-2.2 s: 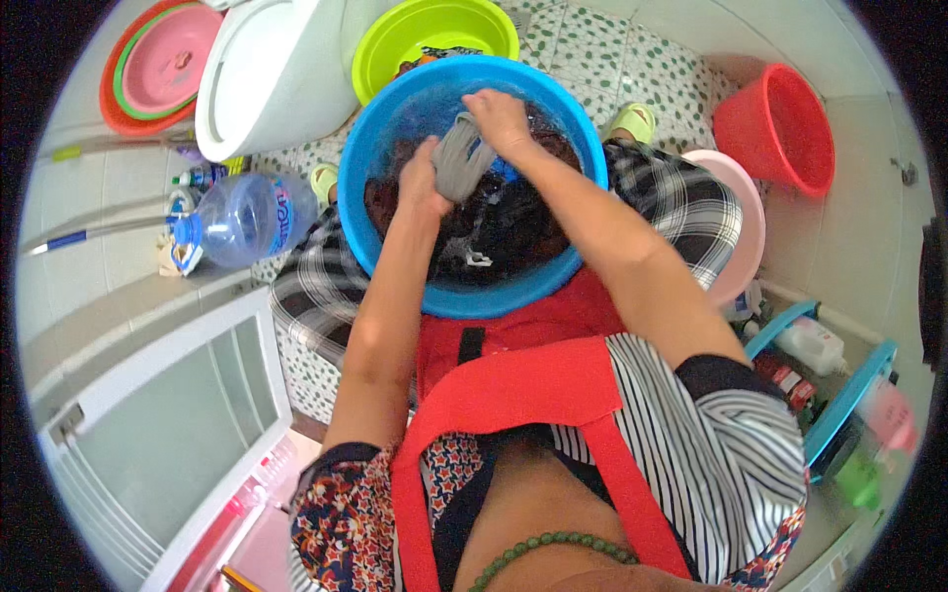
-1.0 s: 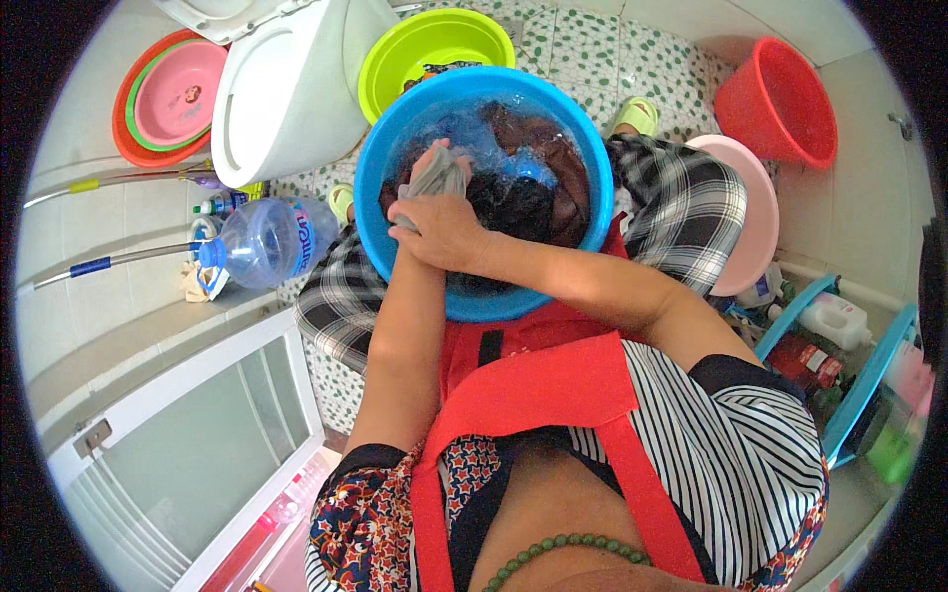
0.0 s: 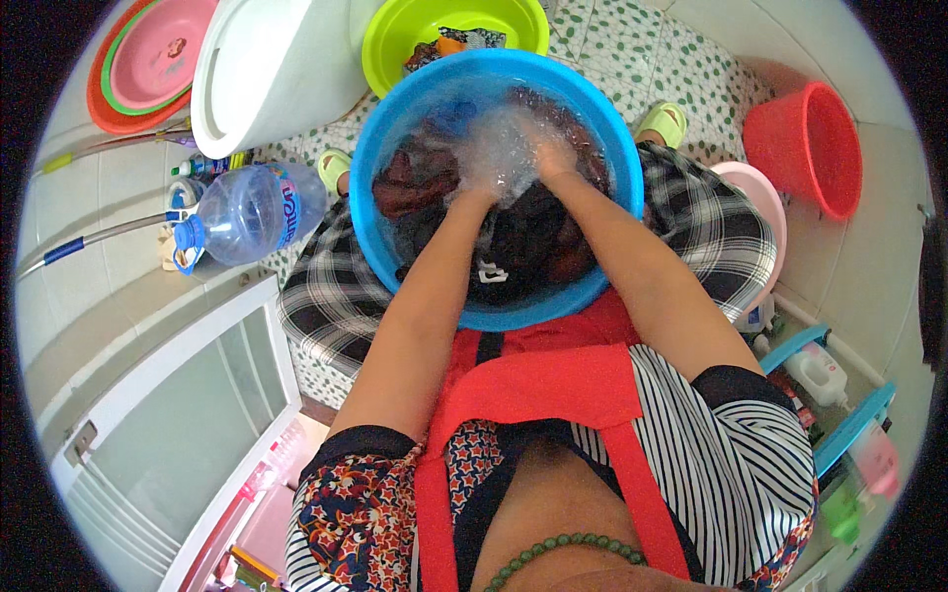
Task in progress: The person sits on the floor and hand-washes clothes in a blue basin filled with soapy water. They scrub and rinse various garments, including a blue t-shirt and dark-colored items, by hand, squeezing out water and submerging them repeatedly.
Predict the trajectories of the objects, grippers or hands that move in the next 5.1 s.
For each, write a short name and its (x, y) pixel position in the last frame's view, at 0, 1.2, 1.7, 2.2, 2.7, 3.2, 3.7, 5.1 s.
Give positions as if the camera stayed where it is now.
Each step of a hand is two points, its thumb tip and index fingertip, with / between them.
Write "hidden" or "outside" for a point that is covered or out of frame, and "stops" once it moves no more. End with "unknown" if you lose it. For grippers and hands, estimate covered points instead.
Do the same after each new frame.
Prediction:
small gray cloth: (504, 151) (492, 144) (497, 156) (487, 112) (476, 69) (465, 29) hidden (421, 42)
blue t-shirt with white lettering: (456, 117) (456, 117) (456, 117) (456, 117) (456, 117) (456, 117) (456, 117) (508, 151)
left hand: (515, 151)/(504, 127) (446, 149)/(462, 138) (487, 131)/(487, 126) (545, 168)/(547, 123) (558, 182)/(555, 139) (423, 137)/(415, 128) (481, 190)/(454, 156) (473, 201)/(469, 195)
right hand: (524, 138)/(518, 122) (493, 128)/(489, 133) (496, 120)/(476, 128) (507, 150)/(485, 138) (542, 139)/(522, 134) outside/(485, 4) (520, 162)/(526, 130) (503, 140)/(506, 118)

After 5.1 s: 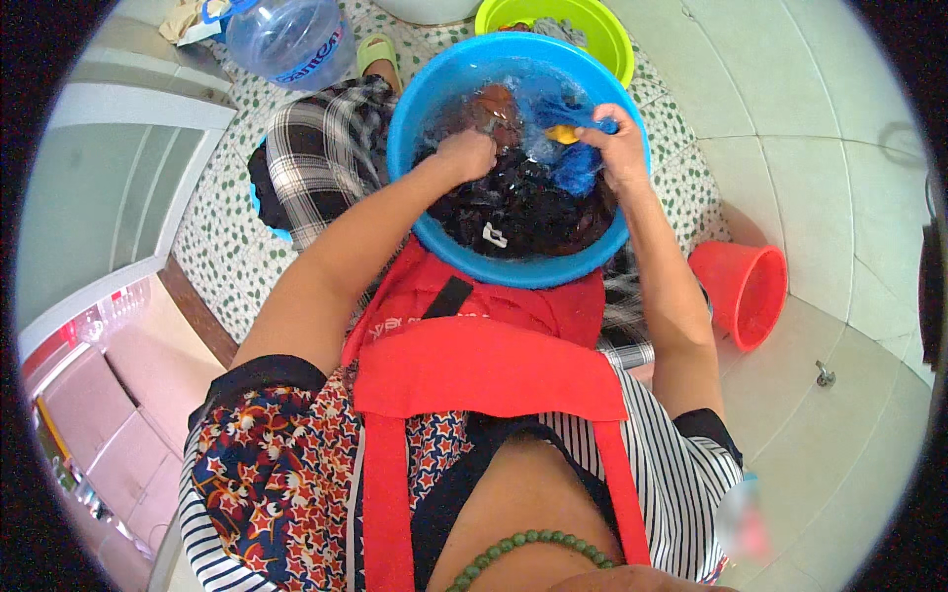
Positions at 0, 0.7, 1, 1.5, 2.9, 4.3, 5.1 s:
blue t-shirt with white lettering: (575, 145) (591, 135) (544, 122) (518, 132) (610, 121) (538, 130) (616, 90)
left hand: (493, 162)/(489, 156) (553, 82)/(563, 59) (494, 83)/(526, 70) (501, 117)/(506, 108) (527, 82)/(535, 69) (525, 89)/(522, 79) (567, 80)/(573, 52)
right hand: (580, 135)/(596, 125) (669, 137)/(679, 107) (593, 156)/(603, 124) (539, 159)/(545, 143) (719, 90)/(711, 83) (571, 134)/(578, 128) (719, 37)/(720, 26)

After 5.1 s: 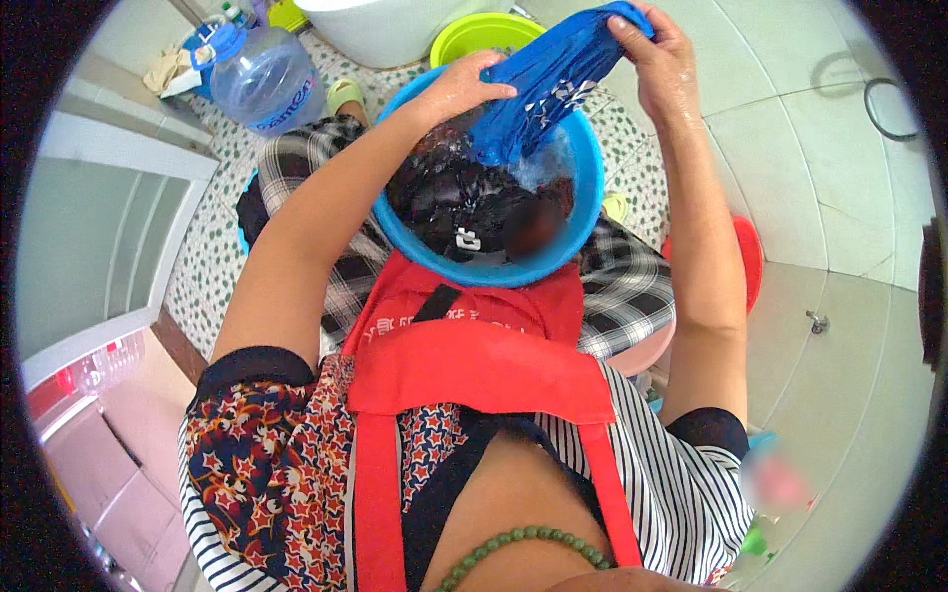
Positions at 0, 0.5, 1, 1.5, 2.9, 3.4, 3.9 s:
blue t-shirt with white lettering: (551, 86) (578, 102) (507, 157) (506, 157) (508, 155) (488, 151) (499, 142)
left hand: (513, 91)/(516, 67) (524, 10)/outside (493, 166)/(508, 142) (495, 156)/(495, 149) (484, 169)/(467, 139) (485, 189)/(476, 176) (489, 122)/(491, 138)
right hand: (621, 18)/(622, 9) (680, 52)/(678, 43) (523, 167)/(523, 154) (522, 171)/(526, 165) (543, 152)/(557, 140) (517, 179)/(516, 174) (510, 142)/(522, 123)

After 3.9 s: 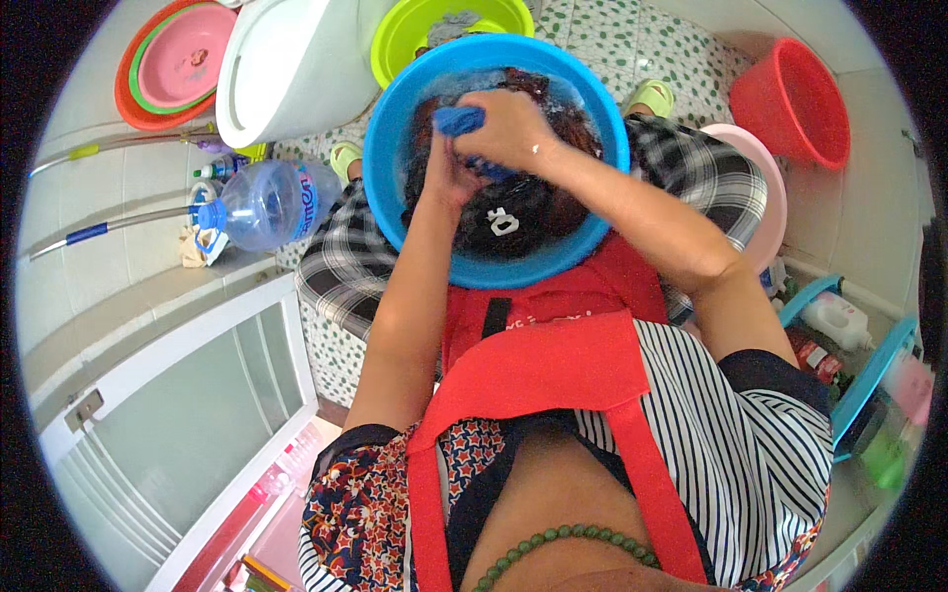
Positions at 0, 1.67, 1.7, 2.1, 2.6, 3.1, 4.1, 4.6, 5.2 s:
blue t-shirt with white lettering: (467, 136) (513, 156) (514, 157) (460, 166) (505, 146) (489, 129) (494, 127) (446, 77) (484, 118)
left hand: (448, 121)/(469, 126) (506, 153)/(493, 132) (503, 150)/(488, 131) (432, 130)/(463, 123) (447, 137)/(449, 136) (483, 166)/(474, 131) (482, 159)/(464, 116) (471, 126)/(421, 89) (390, 89)/(381, 83)
right hand: (461, 143)/(462, 111) (524, 132)/(530, 121) (520, 128)/(526, 120) (401, 203)/(402, 179) (551, 86)/(558, 70) (535, 139)/(512, 117) (491, 95)/(485, 71) outside (569, 76)/(566, 58)

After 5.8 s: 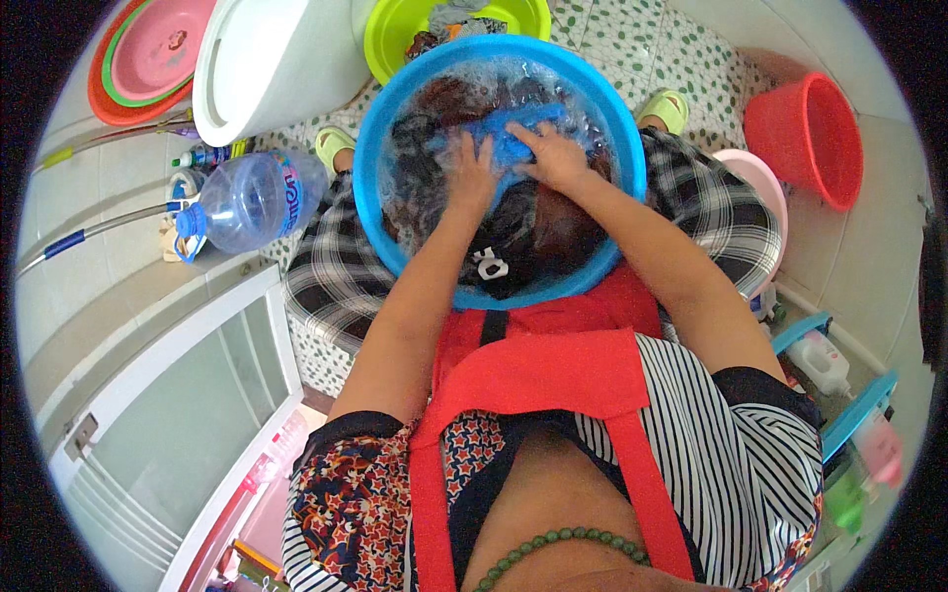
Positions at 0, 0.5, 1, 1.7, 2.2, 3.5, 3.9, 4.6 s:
blue t-shirt with white lettering: (507, 133) (499, 143) (488, 158) (505, 138) (524, 159) (508, 148) (517, 154) (493, 160)
left hand: (499, 169)/(488, 133) (466, 162)/(455, 148) (442, 145)/(481, 130) (494, 171)/(464, 138) (487, 152)/(473, 138) (502, 179)/(475, 144) (491, 172)/(478, 155) (462, 139)/(499, 128)
right hand: (528, 167)/(515, 130) (519, 141)/(520, 123) (443, 221)/(453, 195) (546, 160)/(535, 135) (526, 135)/(530, 124) (551, 159)/(539, 131) (543, 148)/(538, 136) (462, 200)/(468, 178)

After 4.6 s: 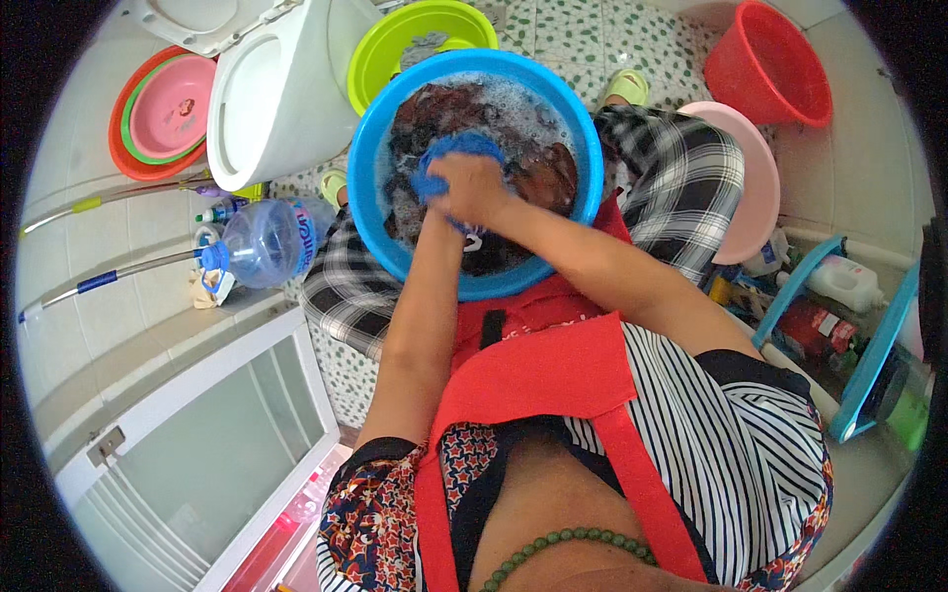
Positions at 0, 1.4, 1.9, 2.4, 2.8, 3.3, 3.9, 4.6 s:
blue t-shirt with white lettering: (456, 158) (505, 156) (457, 110) (451, 92) (495, 157) (513, 157) (461, 106) (428, 102)
left hand: (429, 148)/(459, 133) (493, 172)/(482, 158) (454, 176)/(454, 168) (417, 163)/(431, 162) (510, 181)/(473, 147) (518, 183)/(501, 158) (463, 176)/(425, 122) (349, 117)/(347, 105)
right hand: (433, 194)/(436, 175) (508, 147)/(516, 117) (399, 32)/(406, 28) outside (513, 126)/(504, 106) (548, 144)/(541, 136) (398, 55)/(401, 51) (524, 51)/(515, 29)

